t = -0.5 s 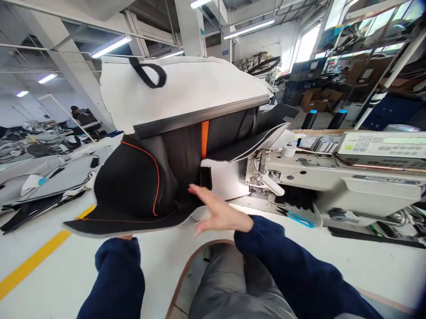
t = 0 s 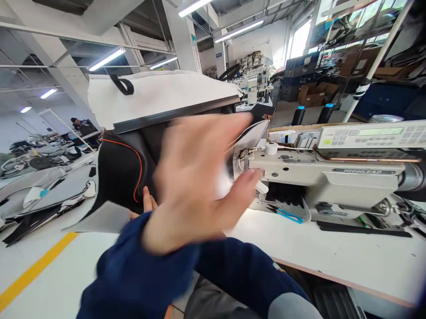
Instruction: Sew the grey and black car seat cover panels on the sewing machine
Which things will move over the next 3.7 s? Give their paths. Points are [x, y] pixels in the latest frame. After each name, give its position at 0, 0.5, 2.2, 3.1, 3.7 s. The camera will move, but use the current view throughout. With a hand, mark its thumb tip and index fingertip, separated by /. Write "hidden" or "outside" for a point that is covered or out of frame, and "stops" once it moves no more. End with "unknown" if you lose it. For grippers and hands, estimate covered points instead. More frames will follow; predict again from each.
grey and black car seat cover: hidden [159, 148] [172, 164] [173, 164] [177, 164]
left hand: [256, 159]/[253, 131] [191, 155]/[183, 158] [221, 215]/[232, 209] [231, 218]/[238, 213] [235, 202]/[238, 202]

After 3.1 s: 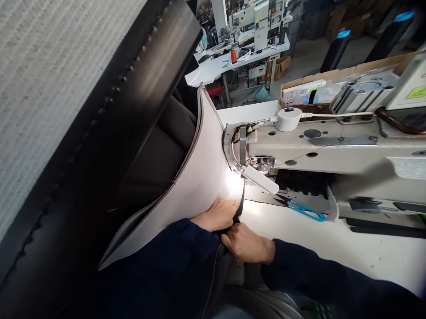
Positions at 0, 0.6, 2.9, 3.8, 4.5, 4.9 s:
grey and black car seat cover: [146, 155] [155, 153] [142, 139] [140, 156] [137, 161] [135, 179]
left hand: [227, 215]/[237, 206] [233, 193]/[238, 193] [238, 185]/[238, 188] [213, 186]/[222, 185] [199, 165]/[200, 174] [174, 198]/[179, 204]
right hand: [228, 242]/[229, 244] [239, 216]/[235, 215] [241, 198]/[238, 197] [242, 206]/[228, 199] [232, 207]/[226, 197] [236, 207]/[230, 196]

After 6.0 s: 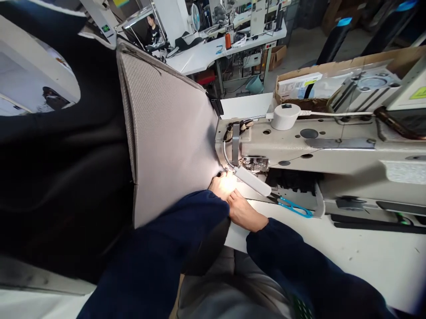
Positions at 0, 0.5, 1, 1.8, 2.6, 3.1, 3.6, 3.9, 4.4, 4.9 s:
grey and black car seat cover: [133, 155] [129, 157] [132, 166] [132, 196] [153, 186] [155, 188] [156, 184] [158, 186] stops
left hand: [230, 182]/[230, 183] [231, 187]/[227, 188] [234, 184]/[233, 185] [205, 216]/[206, 199] [197, 238]/[203, 230] [229, 185]/[230, 184] [234, 193]/[235, 183] [236, 196]/[236, 182] [234, 213]/[234, 194] [225, 222]/[232, 204]
right hand: [226, 204]/[221, 199] [231, 202]/[227, 198] [241, 196]/[232, 192] [238, 213]/[226, 194] [226, 212]/[222, 199] [226, 218]/[224, 210] [226, 241]/[227, 239] [233, 235]/[228, 228] [231, 254]/[225, 241] [219, 262]/[212, 252]

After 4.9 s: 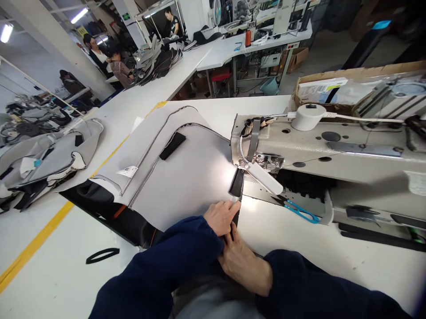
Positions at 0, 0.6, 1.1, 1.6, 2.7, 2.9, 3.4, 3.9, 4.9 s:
grey and black car seat cover: [166, 177] [168, 174] [164, 171] [164, 166] [165, 164] [167, 163] [172, 155] [173, 150] [175, 145]
left hand: [229, 217]/[238, 201] [234, 196]/[237, 186] [233, 195]/[240, 184] [240, 188]/[243, 186] [228, 215]/[236, 215] [228, 207]/[236, 210] [230, 193]/[237, 196] [230, 178]/[239, 183] [236, 171]/[243, 170]
right hand: [220, 254]/[214, 244] [222, 237]/[214, 228] [226, 227]/[223, 220] [233, 223]/[227, 224] [207, 240]/[214, 219] [208, 230]/[215, 211] [215, 210]/[219, 196] [220, 194]/[223, 185] [223, 184]/[223, 174]

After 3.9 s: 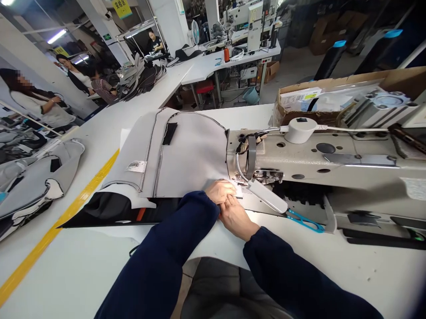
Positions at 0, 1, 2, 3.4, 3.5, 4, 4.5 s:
grey and black car seat cover: [163, 168] [165, 163] [161, 194] [151, 238] [151, 237] [148, 241] [145, 245]
blue thread snips: [302, 221] [302, 221] [302, 221] [302, 221] [302, 221] [279, 215] [213, 214]
left hand: [226, 192]/[236, 196] [232, 184]/[238, 182] [159, 245]/[184, 222] [199, 196]/[196, 198] [198, 196]/[196, 198] [195, 197]/[198, 196] [195, 199]/[197, 198]
right hand: [218, 211]/[220, 200] [220, 199]/[218, 188] [250, 222]/[245, 213] [236, 241]/[232, 236] [255, 229]/[250, 224] [281, 216]/[273, 213] [208, 214]/[207, 203]

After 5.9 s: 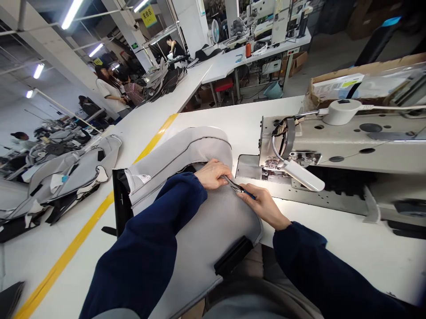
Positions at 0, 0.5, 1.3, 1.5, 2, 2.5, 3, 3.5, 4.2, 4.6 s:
grey and black car seat cover: [188, 217] [189, 219] [191, 220] [189, 219] [186, 222] [188, 219] [186, 220] [172, 207] [167, 200] [167, 204]
blue thread snips: [244, 191] [253, 201] [252, 207] [252, 201] [259, 212] [275, 225] [268, 225] [226, 231] [202, 227] [195, 226]
left hand: [227, 183]/[228, 182] [218, 181]/[223, 182] [206, 175]/[211, 166] [205, 164]/[208, 155] [213, 157]/[210, 162] [212, 157]/[208, 163] [224, 184]/[227, 178] [174, 155]/[180, 157] [148, 234]/[144, 247] [156, 248]/[163, 245]
right hand: [239, 193]/[235, 190] [242, 201]/[241, 195] [243, 206]/[239, 208] [242, 202]/[244, 208] [247, 209]/[251, 212] [258, 222]/[258, 219] [253, 222]/[256, 219] [224, 212]/[217, 200] [170, 264]/[154, 250] [210, 210]/[194, 198]

